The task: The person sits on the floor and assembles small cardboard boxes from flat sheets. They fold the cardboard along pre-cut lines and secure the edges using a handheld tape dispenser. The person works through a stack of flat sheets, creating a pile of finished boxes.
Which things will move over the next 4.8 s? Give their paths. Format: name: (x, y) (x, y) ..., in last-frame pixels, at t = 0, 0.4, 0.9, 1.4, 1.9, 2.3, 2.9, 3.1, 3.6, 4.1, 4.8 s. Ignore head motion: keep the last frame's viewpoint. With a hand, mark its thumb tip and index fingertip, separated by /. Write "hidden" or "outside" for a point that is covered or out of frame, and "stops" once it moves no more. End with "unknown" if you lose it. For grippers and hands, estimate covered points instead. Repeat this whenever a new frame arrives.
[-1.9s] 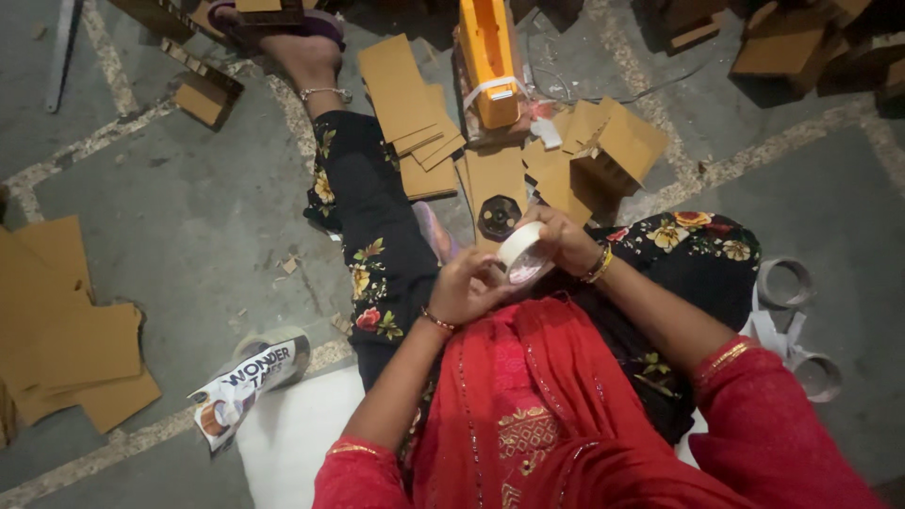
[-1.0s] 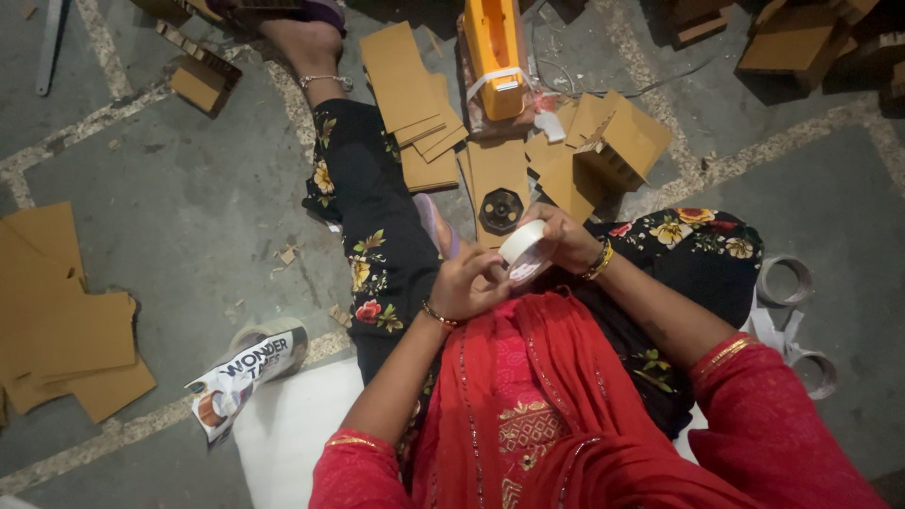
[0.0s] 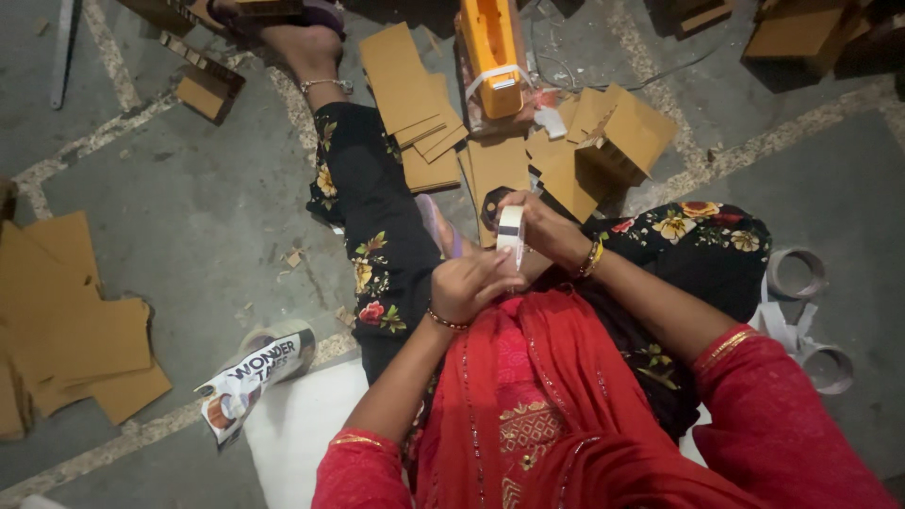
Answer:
left hand: (518, 283)/(504, 249) (520, 285)/(508, 262) (517, 284)/(499, 261) (511, 275)/(496, 242) (508, 267)/(493, 239) (506, 267)/(497, 247) (502, 262)/(494, 245) (500, 260)/(494, 244) (497, 260)/(494, 247) (495, 260)/(494, 248) (505, 267)/(487, 241)
right hand: (528, 206)/(502, 207) (525, 213)/(499, 207) (523, 217)/(497, 209) (512, 217)/(504, 209) (524, 201)/(511, 209) (524, 203)/(510, 206) (513, 216)/(503, 207) (515, 215)/(504, 206) (521, 205)/(508, 200) (537, 189)/(510, 196) (522, 208)/(492, 227)

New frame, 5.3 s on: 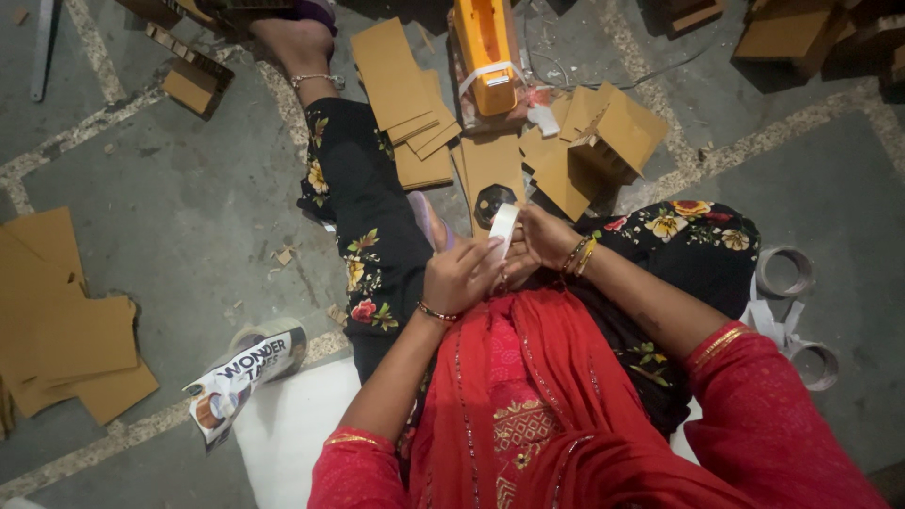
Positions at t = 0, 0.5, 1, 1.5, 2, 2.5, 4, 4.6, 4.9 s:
left hand: (499, 262)/(498, 238) (493, 255)/(488, 236) (481, 245)/(474, 228) (481, 244)/(473, 228) (480, 246)/(472, 229) (487, 248)/(461, 227) (503, 265)/(482, 233) (500, 245)/(491, 225) (498, 245)/(489, 228)

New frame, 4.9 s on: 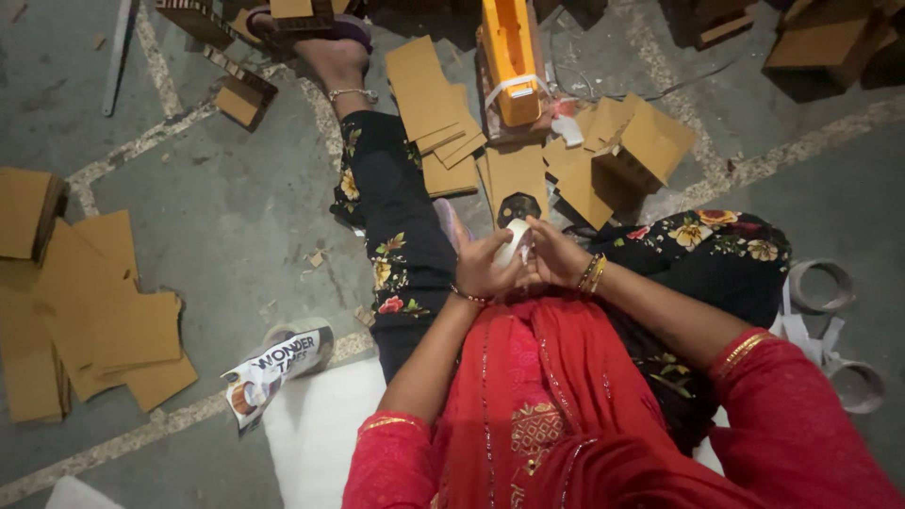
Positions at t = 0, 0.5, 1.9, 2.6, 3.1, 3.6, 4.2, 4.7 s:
roll of clear tape: (515, 246) (513, 246) (523, 217) (520, 225) stops
left hand: (520, 252)/(511, 235) (518, 252)/(510, 236) (489, 226)/(486, 216) (489, 232)/(484, 227) (486, 232)/(482, 227) (486, 229)/(485, 219) (483, 226)/(482, 225) (479, 219)/(483, 217)
right hand: (531, 217)/(505, 245) (531, 216)/(508, 239) (522, 239)/(544, 204) (520, 258)/(538, 231) (521, 257)/(538, 229) (521, 250)/(533, 216) (515, 259)/(530, 224) (520, 252)/(529, 228)

